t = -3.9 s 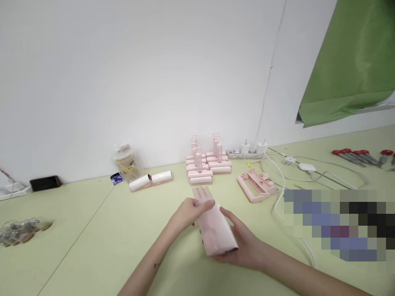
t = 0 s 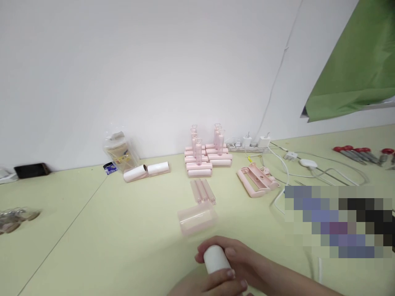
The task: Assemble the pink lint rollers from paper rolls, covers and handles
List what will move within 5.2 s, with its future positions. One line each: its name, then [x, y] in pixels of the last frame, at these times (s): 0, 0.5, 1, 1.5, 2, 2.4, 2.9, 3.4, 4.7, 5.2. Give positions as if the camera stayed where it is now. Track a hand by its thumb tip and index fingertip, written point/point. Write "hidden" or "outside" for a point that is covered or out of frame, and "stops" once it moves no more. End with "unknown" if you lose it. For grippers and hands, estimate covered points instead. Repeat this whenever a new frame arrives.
translucent pink roller cover: [197, 220] [197, 220] [197, 220] [197, 220] [197, 220] [197, 220] [197, 220] [197, 220] [197, 220] [209, 253]
white paper roll: [218, 265] [217, 265] [210, 258] [192, 241] [201, 195] [200, 206] [198, 219] [214, 263] [213, 218] [212, 241]
pink roller frame: [246, 183] [246, 183] [246, 183] [241, 178] [219, 189] [216, 185] [219, 225] [228, 266] [217, 204] [213, 229]
right hand: [227, 256]/[204, 256] outside/[209, 225] [214, 271]/[207, 238] [245, 182]/[240, 174] [209, 185]/[201, 174] [210, 184]/[204, 175] [212, 212]/[213, 207] [230, 268]/[222, 262] [225, 215]/[220, 201] [225, 236]/[213, 226]

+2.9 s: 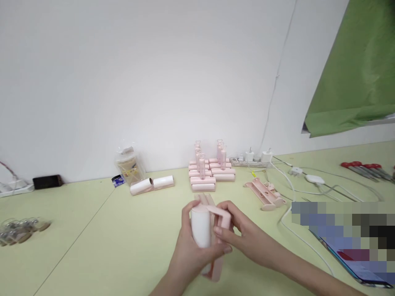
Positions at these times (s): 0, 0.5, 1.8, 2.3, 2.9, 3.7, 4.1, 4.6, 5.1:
translucent pink roller cover: [201, 232] [201, 232] [201, 232] [218, 266] [216, 263] [214, 258] stops
white paper roll: [201, 232] [218, 283] [215, 233] [216, 259] [218, 261] [215, 256] stops
pink roller frame: [221, 238] [233, 287] [219, 219] [216, 245] [216, 249] [213, 246] stops
translucent pink handle tube: [210, 200] [210, 200] [210, 200] [210, 200] [210, 200] [214, 221] [210, 227] [212, 231] [212, 231]
left hand: [228, 244]/[200, 204] outside/[218, 258] [199, 260]/[179, 215] [205, 275]/[202, 245] [202, 273]/[198, 235] [200, 265]/[199, 236] [200, 264]/[199, 235] stops
right hand: [214, 225]/[216, 221] [236, 290]/[227, 283] [227, 230]/[223, 216] [229, 253]/[216, 242] [216, 206]/[214, 206] [227, 225]/[214, 214] [221, 239]/[213, 230] [234, 201]/[228, 192] [265, 186]/[268, 185]

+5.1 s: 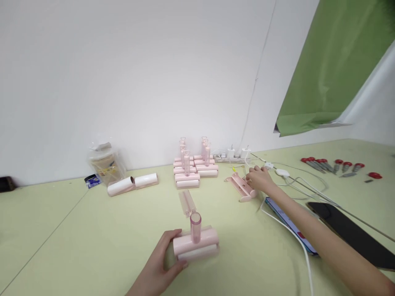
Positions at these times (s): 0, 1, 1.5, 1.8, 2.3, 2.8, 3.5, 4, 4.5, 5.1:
translucent pink roller cover: [198, 254] [199, 258] [200, 253] [199, 253] [204, 251] [205, 248] [215, 181] [208, 183] stops
white paper roll: [198, 252] [199, 255] [200, 251] [199, 251] [204, 248] [210, 210] [215, 179] [208, 180] stops
pink roller frame: [196, 241] [198, 245] [200, 243] [200, 242] [203, 241] [202, 240] [215, 170] [208, 174] stops
translucent pink handle tube: [196, 228] [196, 231] [194, 232] [194, 232] hidden hidden [210, 158] [207, 165] stops
pink hanging loop cap: hidden [200, 205] [196, 213] [195, 212] [196, 210] [196, 210] [209, 143] [206, 153] [209, 153] [209, 152]
left hand: [182, 260]/[182, 234] [179, 210]/[204, 209] [179, 204]/[206, 227] [179, 206]/[207, 225] [205, 207]/[202, 226] [202, 211]/[198, 227] [184, 219]/[179, 203] [185, 231]/[186, 211] [175, 183]/[171, 179] [122, 192]/[119, 177]
right hand: [244, 180]/[246, 179] [201, 213]/[198, 189] [197, 223]/[189, 217] [195, 224]/[190, 224] [194, 219]/[189, 216] [193, 219]/[186, 216] [205, 149]/[209, 152] [203, 157]/[203, 157] [214, 172]/[215, 158] [221, 237]/[212, 242]

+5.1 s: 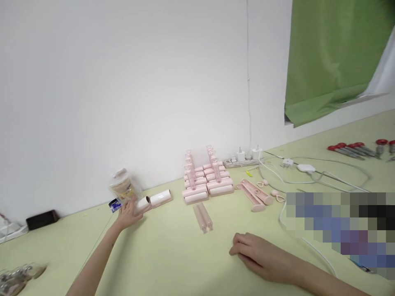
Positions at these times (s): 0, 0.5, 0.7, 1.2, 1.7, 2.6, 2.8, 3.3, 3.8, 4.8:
translucent pink roller cover: [144, 209] [142, 214] [144, 225] [216, 224] [224, 209] [198, 239] stops
white paper roll: [142, 203] [140, 209] [140, 220] [216, 229] [250, 235] [249, 287] [237, 287] [233, 251] [233, 257] [244, 290]
round pink end cap: hidden hidden hidden hidden hidden hidden hidden [234, 226] [232, 246] outside
round pink end cap: hidden hidden hidden hidden hidden hidden hidden [247, 222] [263, 273] [237, 240]
left hand: [142, 212]/[137, 198] [140, 216]/[137, 207] [139, 226]/[129, 215] [213, 242]/[228, 232] [223, 230]/[238, 227] [216, 273]/[207, 244] [250, 285]/[239, 257] [246, 263]/[233, 235] [249, 273]/[227, 237] outside/[247, 264]
right hand: [243, 253]/[234, 259] [241, 254]/[233, 260] [242, 255]/[234, 261] [231, 215]/[220, 221] [241, 211]/[232, 215] [238, 251]/[228, 253] [235, 250]/[228, 259] [239, 224]/[234, 218] [259, 274]/[238, 267] [234, 233]/[227, 238]

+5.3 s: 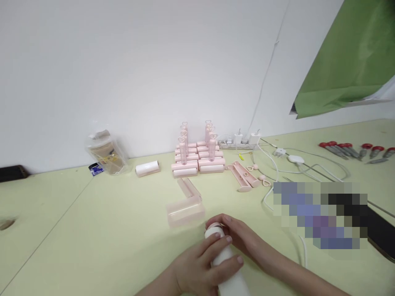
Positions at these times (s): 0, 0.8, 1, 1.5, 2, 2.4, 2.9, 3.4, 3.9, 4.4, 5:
white paper roll: [226, 265] [226, 252] [229, 239] [199, 242] [186, 238] [183, 243] [192, 249] [196, 249] [202, 262] [208, 291] [204, 269]
round pink end cap: [232, 281] [237, 273] [235, 274] hidden hidden hidden hidden hidden hidden hidden hidden
round pink end cap: [215, 228] [218, 208] [219, 204] hidden hidden hidden hidden hidden hidden hidden hidden
pink roller frame: [238, 178] [238, 178] [238, 178] [238, 178] [238, 173] [215, 243] [213, 254] [214, 250] [217, 257] [226, 291] [220, 255]
left hand: outside/[242, 260] [235, 280]/[235, 235] [223, 267]/[206, 212] [191, 212]/[198, 211] [179, 206]/[186, 207] [172, 212]/[183, 216] [179, 217]/[192, 223] [198, 224]/[190, 213] [215, 291]/[207, 227] outside/[224, 292] [216, 285]/[213, 223]
right hand: [224, 215]/[211, 228] outside/[210, 212] [238, 279]/[227, 211] [218, 222]/[216, 194] [239, 171]/[244, 174] [211, 222]/[204, 222] [199, 236]/[203, 231] [200, 233]/[208, 230] [222, 258]/[215, 253] [236, 291]/[236, 295] [228, 283]/[210, 243]

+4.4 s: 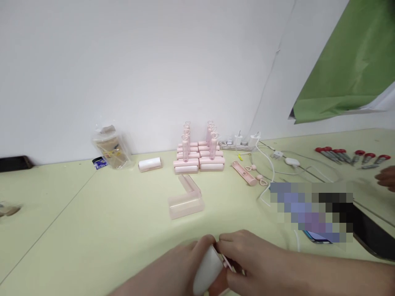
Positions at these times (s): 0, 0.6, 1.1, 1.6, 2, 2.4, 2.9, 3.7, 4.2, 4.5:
translucent pink roller cover: [186, 206] [186, 206] [186, 206] [200, 234] [197, 233] [200, 234] stops
white paper roll: [207, 271] [204, 250] [208, 200] [201, 232] stops
pink roller frame: [223, 271] [219, 241] [216, 190] [201, 218] [198, 220] [200, 222] [199, 223] [196, 224] stops
translucent pink handle tube: [193, 185] [193, 185] [193, 185] [193, 185] [193, 185] [193, 185] [195, 186] [202, 207] [206, 205] [206, 203]
left hand: [217, 292]/[221, 270] [214, 264]/[213, 212] [184, 221]/[168, 189] [189, 246]/[186, 219] [187, 246]/[186, 220] [184, 245]/[185, 219] [186, 246]/[186, 219] stops
right hand: [232, 272]/[232, 275] [226, 261]/[210, 229] [215, 207]/[212, 187] [210, 226]/[201, 212] [209, 228]/[199, 217] [216, 206]/[206, 198] [196, 193]/[197, 186] [209, 223]/[204, 219] [205, 222]/[202, 219] [206, 223]/[201, 225]

